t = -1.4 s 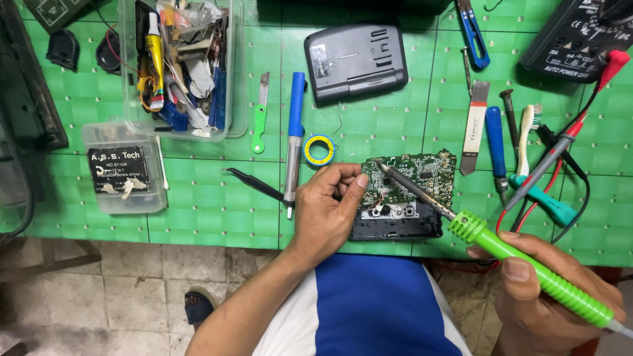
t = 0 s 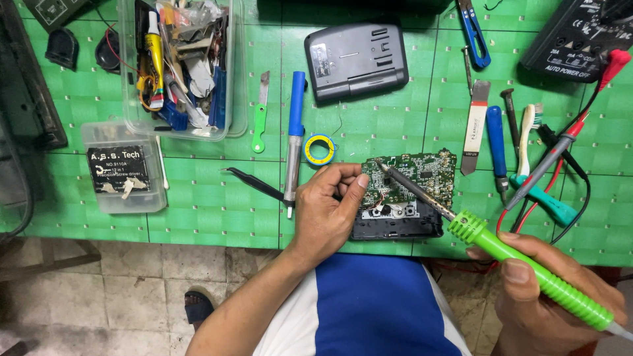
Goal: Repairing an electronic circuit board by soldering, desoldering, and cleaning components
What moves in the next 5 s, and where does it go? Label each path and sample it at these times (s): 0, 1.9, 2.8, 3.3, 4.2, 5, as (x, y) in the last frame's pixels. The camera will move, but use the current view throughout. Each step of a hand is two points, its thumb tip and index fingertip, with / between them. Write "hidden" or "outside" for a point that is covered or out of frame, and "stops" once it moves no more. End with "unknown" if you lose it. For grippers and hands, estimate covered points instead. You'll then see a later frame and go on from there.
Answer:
green-handled soldering iron: (500, 250) hidden outside outside outside hidden
white and teal toothbrush: (523, 173) (523, 173) (523, 173) (523, 173) (523, 173) (517, 162)
grey and red multimeter probe: (547, 161) (547, 161) (547, 161) (547, 161) (547, 161) (570, 136)
right hand: (518, 250)/(516, 232) outside outside outside/(626, 239) (517, 192)/(542, 171) (527, 168)/(530, 160)

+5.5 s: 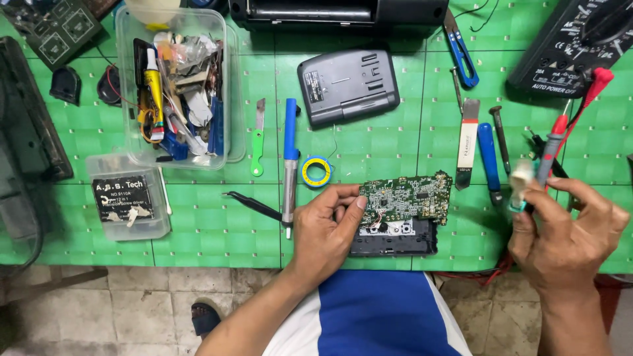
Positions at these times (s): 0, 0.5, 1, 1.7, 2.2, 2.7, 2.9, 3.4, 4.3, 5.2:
white and teal toothbrush: (518, 196) (569, 215) (497, 238) (399, 225) (399, 219) (392, 219) (394, 220) (400, 212) (447, 185) (435, 205)
grey and red multimeter probe: (551, 148) (530, 170) stops
right hand: (524, 210)/(527, 194) (537, 215)/(551, 193) (505, 253)/(505, 234) (400, 239)/(402, 230) (401, 234)/(403, 230) (392, 236)/(393, 228) (394, 235)/(397, 226) (402, 230)/(402, 220) (453, 188)/(447, 180) (442, 219)/(439, 204)

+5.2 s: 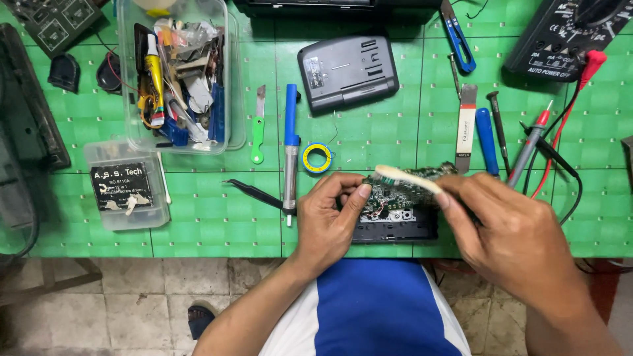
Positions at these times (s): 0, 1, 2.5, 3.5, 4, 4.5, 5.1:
white and teal toothbrush: (433, 188) (460, 148) (446, 191) stops
green and brown circuit board: (405, 191) (411, 190) (390, 240) (387, 228) (383, 224) stops
black cassette player chassis: (396, 224) (396, 224) (393, 203) (388, 187) stops
left hand: (365, 187)/(366, 187) (368, 191)/(369, 183) (354, 259)/(348, 236) (351, 235)/(345, 222) (349, 221)/(350, 215) stops
right hand: (440, 198)/(437, 184) (450, 195)/(458, 155) (437, 261)/(425, 254) (413, 264)/(414, 251) (432, 230)/(430, 213) (255, 83)/(231, 102) (198, 73)/(192, 74)

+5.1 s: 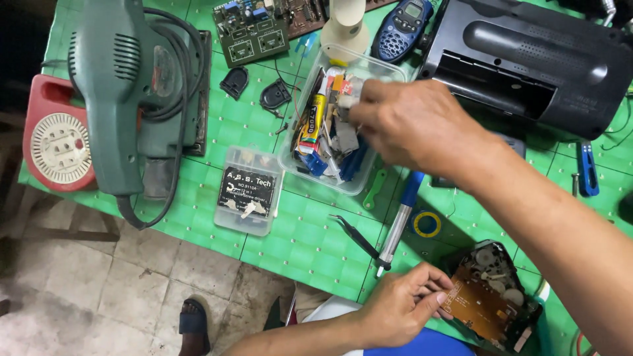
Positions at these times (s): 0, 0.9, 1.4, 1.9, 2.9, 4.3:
green and brown circuit board: (481, 306) (481, 304) (483, 308) (484, 307) (475, 293) (474, 293)
left hand: (444, 293)/(448, 288) (441, 294)/(438, 270) (445, 296)/(441, 273) (445, 295)/(440, 271) (435, 297)/(435, 293) (436, 296)/(438, 297)
right hand: (368, 126)/(355, 122) (367, 141)/(366, 141) (374, 153)/(348, 148) (388, 166)/(352, 158) (472, 322)/(474, 316) (469, 336)/(454, 319)

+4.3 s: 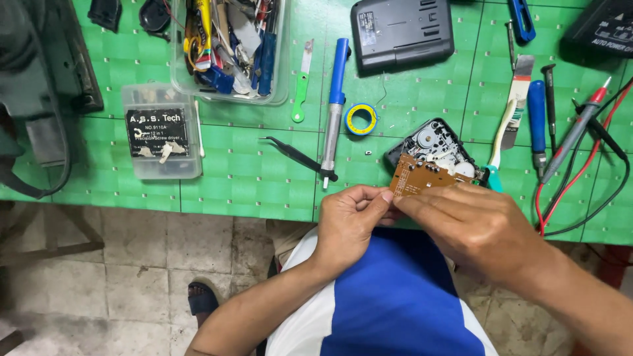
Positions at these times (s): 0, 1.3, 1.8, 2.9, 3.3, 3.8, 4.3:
green and brown circuit board: (427, 180) (425, 179) (424, 176) (423, 178) (415, 175) (416, 176) (422, 178)
right hand: (417, 214)/(399, 202) (398, 214)/(413, 213) (395, 211)/(410, 214) (409, 203)/(419, 219) (407, 194)/(427, 210) (405, 193)/(418, 203) (404, 212)/(400, 199)

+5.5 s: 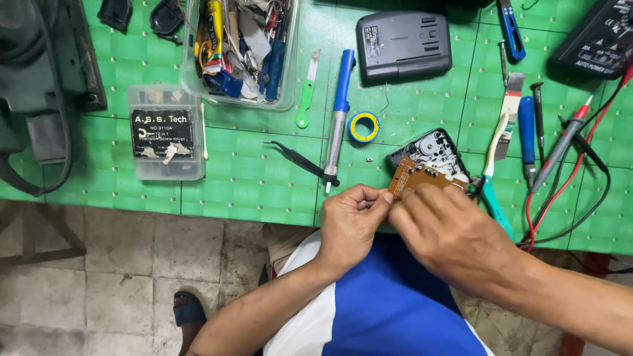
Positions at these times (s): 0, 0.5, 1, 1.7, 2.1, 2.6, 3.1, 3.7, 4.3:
green and brown circuit board: (423, 180) (415, 181) (416, 181) (423, 180) (425, 181) (422, 186) (426, 186) (430, 194) (435, 193)
small thin metal pin: hidden hidden hidden hidden hidden hidden hidden (447, 102) (438, 85)
right hand: (396, 210)/(409, 219) (417, 200)/(427, 204) (413, 197)/(427, 208) (410, 203)/(426, 221) (407, 207)/(425, 224) (413, 209)/(432, 218) (412, 220)/(410, 207) (456, 100)/(455, 97) (447, 84)/(441, 80)

